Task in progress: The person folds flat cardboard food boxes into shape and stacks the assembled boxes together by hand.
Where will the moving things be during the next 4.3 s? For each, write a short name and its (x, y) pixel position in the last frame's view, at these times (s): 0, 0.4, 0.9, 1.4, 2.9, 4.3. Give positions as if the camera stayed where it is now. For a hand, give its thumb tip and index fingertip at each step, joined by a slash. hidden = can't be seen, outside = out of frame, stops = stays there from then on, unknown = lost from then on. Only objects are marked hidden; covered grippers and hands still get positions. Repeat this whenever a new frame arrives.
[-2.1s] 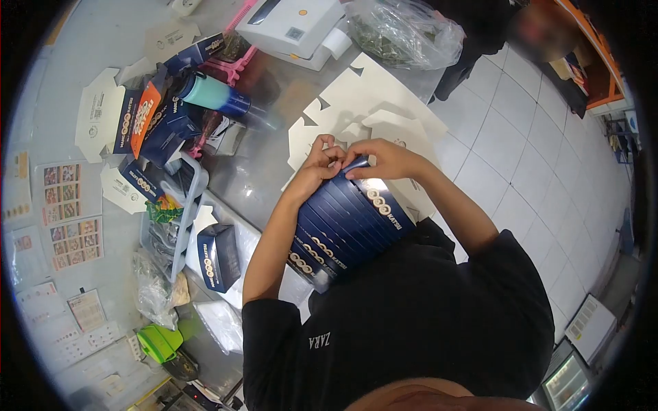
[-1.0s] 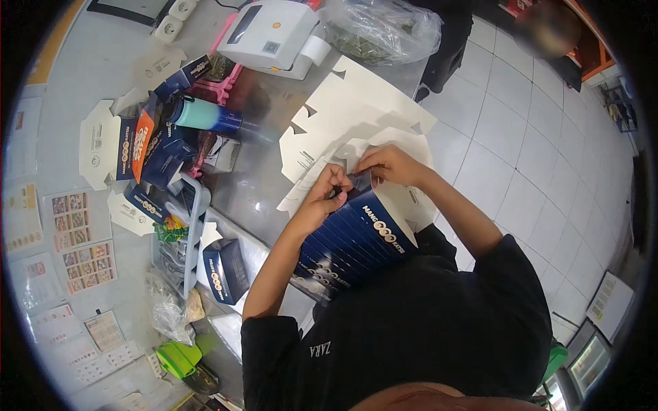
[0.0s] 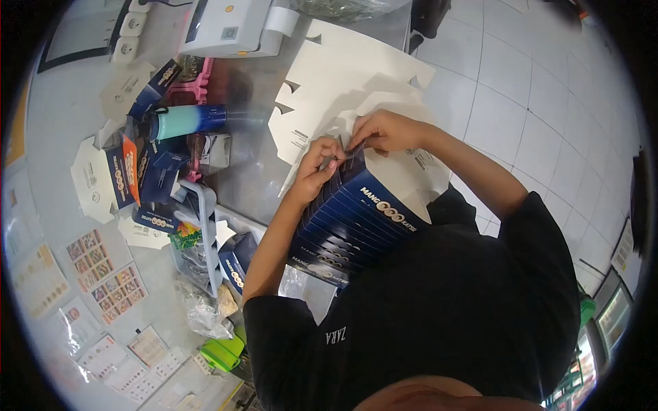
stack of nested navy food boxes: (344, 228) (347, 222) (347, 221) (352, 223) (345, 219) (298, 213)
navy food box with cream lid: (393, 191) (392, 186) (387, 181) (390, 164) (379, 163) hidden
left hand: (340, 163)/(337, 151) (336, 161)/(324, 143) (335, 156)/(324, 140) (347, 144)/(340, 132) (329, 151)/(331, 126) (252, 274)/(217, 284)
right hand: (367, 150)/(355, 150) (353, 151)/(338, 147) (367, 138)/(352, 120) (358, 170)/(365, 180) (334, 169)/(336, 171) (328, 179)/(325, 172)

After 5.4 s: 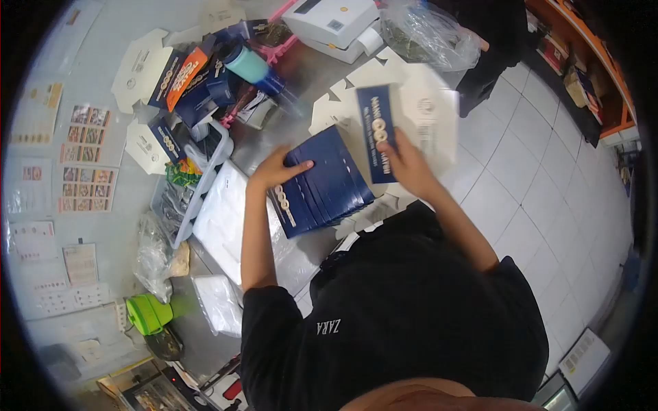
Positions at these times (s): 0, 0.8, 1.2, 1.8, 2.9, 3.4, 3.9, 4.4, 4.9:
stack of nested navy food boxes: (321, 183) (346, 199) (351, 209) (343, 207) (330, 230) (321, 233) (318, 225) (321, 217) (329, 206)
navy food box with cream lid: (396, 132) (382, 155) (390, 175) (393, 183) (367, 203) (354, 206) (349, 182) (355, 170) (367, 161)
left hand: (310, 162)/(293, 137) (348, 145)/(345, 135) (356, 159)/(349, 149) (361, 143)/(351, 155) (329, 151)/(329, 170) (319, 155)/(316, 176) (307, 143)/(308, 165) (305, 129)/(320, 146) (327, 119)/(344, 136)
right hand: (382, 144)/(385, 134) (376, 160)/(365, 106) (369, 156)/(361, 144) (374, 165)/(364, 155) (359, 157)/(344, 151) (334, 173)/(318, 165) (321, 181)/(320, 184) (331, 180)/(329, 183) (340, 175)/(338, 176)

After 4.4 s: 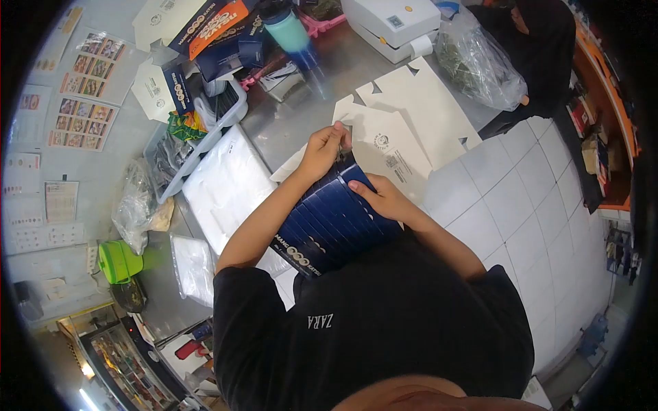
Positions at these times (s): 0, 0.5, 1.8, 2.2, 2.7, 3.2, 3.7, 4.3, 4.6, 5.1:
stack of nested navy food boxes: (331, 219) (341, 209) (313, 205) (311, 191) (316, 184) (324, 185) (324, 190) (327, 200) (326, 207) (345, 209)
navy food box with cream lid: (374, 177) (389, 170) hidden hidden hidden hidden hidden hidden hidden hidden
navy food box with cream lid: outside outside outside outside outside (362, 49) (369, 119) (373, 154) (372, 167) (382, 187)
left hand: (340, 123)/(348, 145) (364, 119)/(374, 140) (290, 160)/(273, 148) (291, 163)/(281, 163) (294, 160)/(283, 149) (296, 159)/(294, 148) (320, 132)/(324, 126) (323, 131)/(319, 110) (329, 144)/(321, 114) (344, 153)/(332, 117)
right hand: (352, 185)/(347, 186) (362, 182)/(358, 180) (316, 160)/(318, 161) outside outside (419, 73)/(389, 17) (346, 97)/(347, 82) (342, 130)/(342, 126) (348, 150)/(350, 144) (366, 166)/(364, 155)

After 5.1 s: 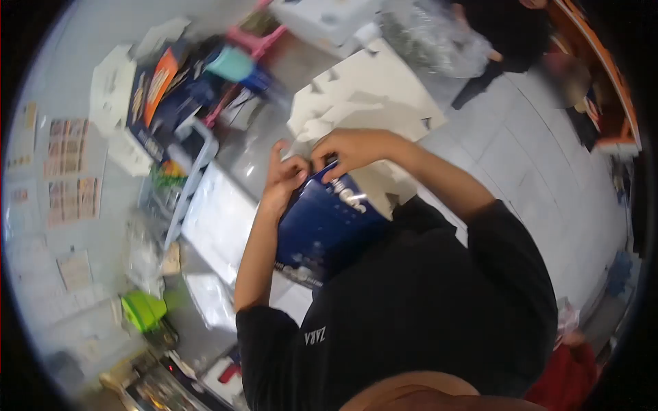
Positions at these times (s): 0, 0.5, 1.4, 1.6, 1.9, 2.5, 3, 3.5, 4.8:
stack of nested navy food boxes: (321, 229) (327, 239) (317, 243) (318, 243) (319, 242) (319, 242) (321, 235) (327, 228) (331, 213)
navy food box with cream lid: (358, 192) (376, 203) (367, 217) (369, 215) (368, 211) (367, 213) (362, 204) (370, 196) (379, 199)
left hand: (307, 175)/(288, 142) (316, 174)/(309, 148) (321, 166)/(325, 169) (318, 161)/(323, 166) (320, 159)/(326, 164) (317, 157)/(323, 160) (317, 151)/(327, 152) (334, 149)/(340, 159) (339, 139)/(343, 158)
right hand: (329, 185)/(326, 173) (335, 185)/(324, 178) (343, 176)/(326, 157) (332, 187)/(326, 150) (319, 193)/(311, 142) (330, 195)/(330, 146) (335, 195)/(323, 147) (364, 159)/(353, 149) (386, 234)/(379, 223)

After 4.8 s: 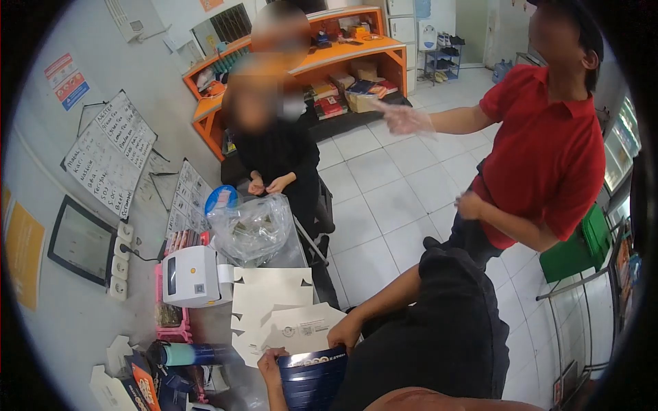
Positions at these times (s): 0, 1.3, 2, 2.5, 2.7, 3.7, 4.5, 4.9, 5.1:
stack of nested navy food boxes: (311, 384) (312, 390) (315, 391) (313, 393) (313, 394) (317, 392) (307, 402) outside outside
navy food box with cream lid: (311, 353) (300, 357) (303, 358) (303, 358) (302, 358) (305, 358) (297, 364) hidden hidden
left hand: (266, 348)/(283, 354) (278, 359)/(277, 360) (291, 375)/(279, 361) (278, 373)/(279, 359) (273, 366)/(278, 359) (276, 363)/(281, 359) (260, 357)/(261, 352) unknown
right hand: (352, 359)/(342, 359) (313, 362)/(312, 360) (328, 373)/(317, 361) (330, 372)/(320, 361) (329, 373)/(318, 361) (330, 373)/(318, 362) (322, 388)/(303, 370) (313, 403)/(289, 385) (312, 395)/(288, 376)

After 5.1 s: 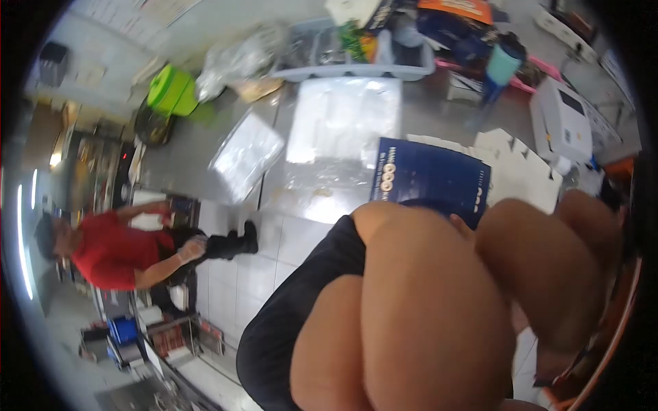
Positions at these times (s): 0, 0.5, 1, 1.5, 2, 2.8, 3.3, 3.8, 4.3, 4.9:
stack of nested navy food boxes: (429, 183) (432, 174) (436, 165) (408, 116) (441, 166) (455, 184) (453, 190) stops
navy food box with cream lid: outside outside outside outside (436, 1) (516, 180) (506, 184) (522, 170) (507, 174) (489, 182)
left hand: outside (217, 390)/(220, 406) (149, 191)/(148, 141) (365, 91)/(393, 79) (422, 150)/(416, 129) (467, 170)/(473, 142) (490, 156)/(496, 146) (490, 148)/(489, 150) (490, 142)/(488, 148) (486, 134)/(490, 127)
right hand: (453, 217)/(476, 196) (452, 213)/(471, 195) (468, 193)/(483, 176) outside (436, 8)/outside (516, 162)/(532, 143) (509, 154)/(520, 146) (536, 139)/(542, 127) (514, 147)/(518, 135) (498, 156)/(497, 143)

